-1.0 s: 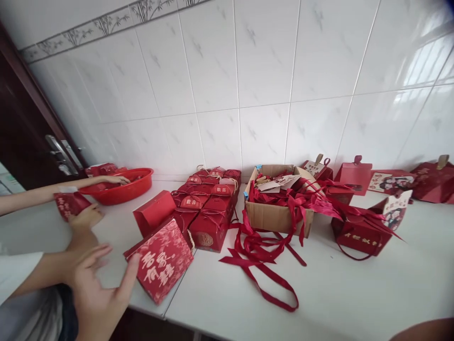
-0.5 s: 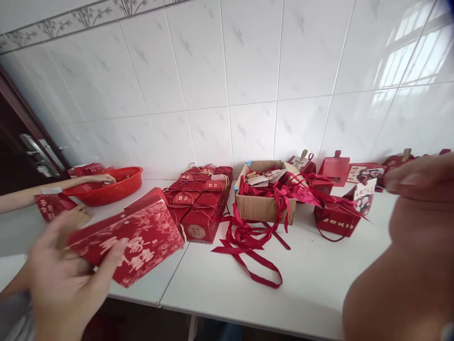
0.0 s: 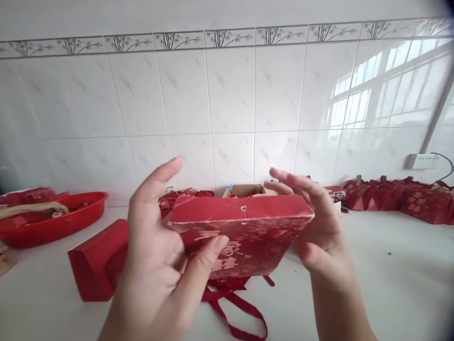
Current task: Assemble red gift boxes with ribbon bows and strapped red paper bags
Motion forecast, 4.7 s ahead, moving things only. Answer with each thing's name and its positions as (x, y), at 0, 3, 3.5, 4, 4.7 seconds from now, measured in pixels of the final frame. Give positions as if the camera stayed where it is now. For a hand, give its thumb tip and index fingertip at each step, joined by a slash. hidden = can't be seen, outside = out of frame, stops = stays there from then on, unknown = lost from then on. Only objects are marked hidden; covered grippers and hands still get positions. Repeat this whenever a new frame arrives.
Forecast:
red floral-patterned gift bag: (241, 235) hidden (157, 223) (206, 227) (214, 228)
gold handle strap: hidden hidden (265, 169) (271, 209) (265, 224)
right hand: (302, 243)/(293, 186) (231, 207)/(234, 205) (239, 185)/(238, 183) (229, 219)/(225, 222) (235, 217)/(229, 217)

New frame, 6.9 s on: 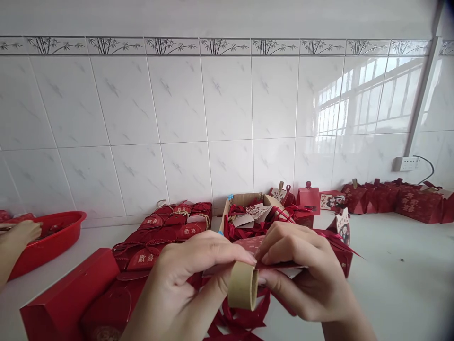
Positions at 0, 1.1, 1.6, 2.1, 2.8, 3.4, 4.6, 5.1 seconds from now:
red floral-patterned gift bag: (252, 254) (257, 236) (262, 244) (273, 250) (260, 265) (260, 266) (251, 263) (245, 257)
gold handle strap: (243, 286) (274, 304) (279, 303) (271, 273) (261, 239) (256, 238) (245, 211) (241, 211)
left hand: (245, 273)/(261, 274) (241, 260)/(264, 272) (240, 257)/(268, 266) (241, 243)/(262, 251) (244, 233)/(255, 234) (244, 234)/(255, 234) (237, 224)/(225, 224) (233, 222)/(223, 215)
right hand: (257, 276)/(269, 281) (274, 265)/(267, 260) (271, 267)/(263, 251) (266, 252)/(252, 243) (258, 234)/(258, 231) (260, 236)/(262, 238) (247, 229)/(251, 225) (245, 224)/(246, 224)

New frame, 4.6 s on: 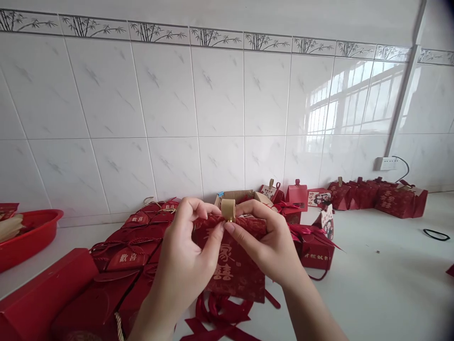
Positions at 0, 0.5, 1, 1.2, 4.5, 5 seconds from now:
red floral-patterned gift bag: (231, 260) (226, 255) (225, 260) (228, 258) (348, 247) (348, 247)
gold handle strap: (228, 208) (223, 208) (218, 213) (222, 213) (347, 215) (347, 215)
plain red gift bag: (46, 296) (46, 296) (46, 296) (46, 296) (12, 324) hidden
left hand: (219, 222)/(206, 222) (216, 219)/(206, 212) (215, 223)/(209, 210) (217, 223)/(211, 207) (30, 301)/outside (198, 213)/(148, 165)
right hand: (229, 226)/(233, 222) (227, 221)/(228, 221) (223, 227)/(225, 229) (227, 226)/(228, 228) (228, 248)/(235, 249) (268, 202)/(243, 194)

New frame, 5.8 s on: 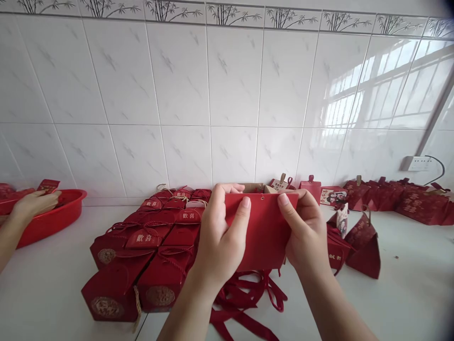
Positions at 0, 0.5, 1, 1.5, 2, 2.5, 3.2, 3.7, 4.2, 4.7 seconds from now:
plain red gift bag: (259, 232) (201, 226) (156, 229) (161, 231) (193, 251) (221, 251) (241, 256) (262, 234) (271, 236) (268, 239)
white wedding couple card: (255, 201) (255, 201) (255, 201) (252, 201) (277, 189) (263, 222) (247, 219) (282, 206) (298, 213) (293, 216)
left hand: (247, 197)/(245, 193) (184, 184)/(181, 196) (125, 190)/(119, 200) (130, 192)/(124, 206) (172, 196)/(173, 205) (230, 191)/(227, 199) (228, 190)/(228, 193) (250, 195)/(249, 187) (256, 192)/(264, 191) (261, 199)/(264, 189)
right hand: (282, 196)/(285, 201) (280, 187)/(269, 192) (254, 202)/(258, 196) (256, 201)/(260, 197) (281, 194)/(279, 179) (278, 206)/(274, 194) (259, 200)/(265, 197) (290, 191)/(296, 192) (298, 193)/(295, 191) (295, 195)/(293, 193)

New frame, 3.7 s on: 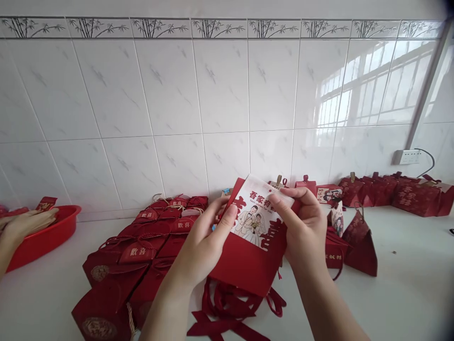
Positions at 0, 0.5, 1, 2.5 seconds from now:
plain red gift bag: (248, 242) (255, 243) (252, 247) (241, 276)
white wedding couple card: (257, 214) (264, 222) (260, 226) (238, 251)
left hand: (235, 203)/(236, 194) (237, 201)/(249, 197) (243, 207)/(249, 196) (247, 213)/(236, 220)
right hand: (273, 196)/(281, 196) (280, 198)/(278, 196) (277, 200)/(276, 199) (251, 214)/(250, 212)

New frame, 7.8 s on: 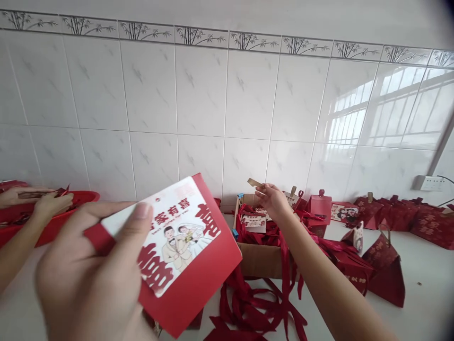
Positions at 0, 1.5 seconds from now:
plain red gift bag: (181, 260) (292, 309)
white wedding couple card: (167, 235) (296, 303)
gold handle strap: (255, 184) outside
left hand: (152, 205)/(136, 212) (284, 297)/(300, 297)
right hand: (260, 182)/(257, 184) (314, 322)/(312, 330)

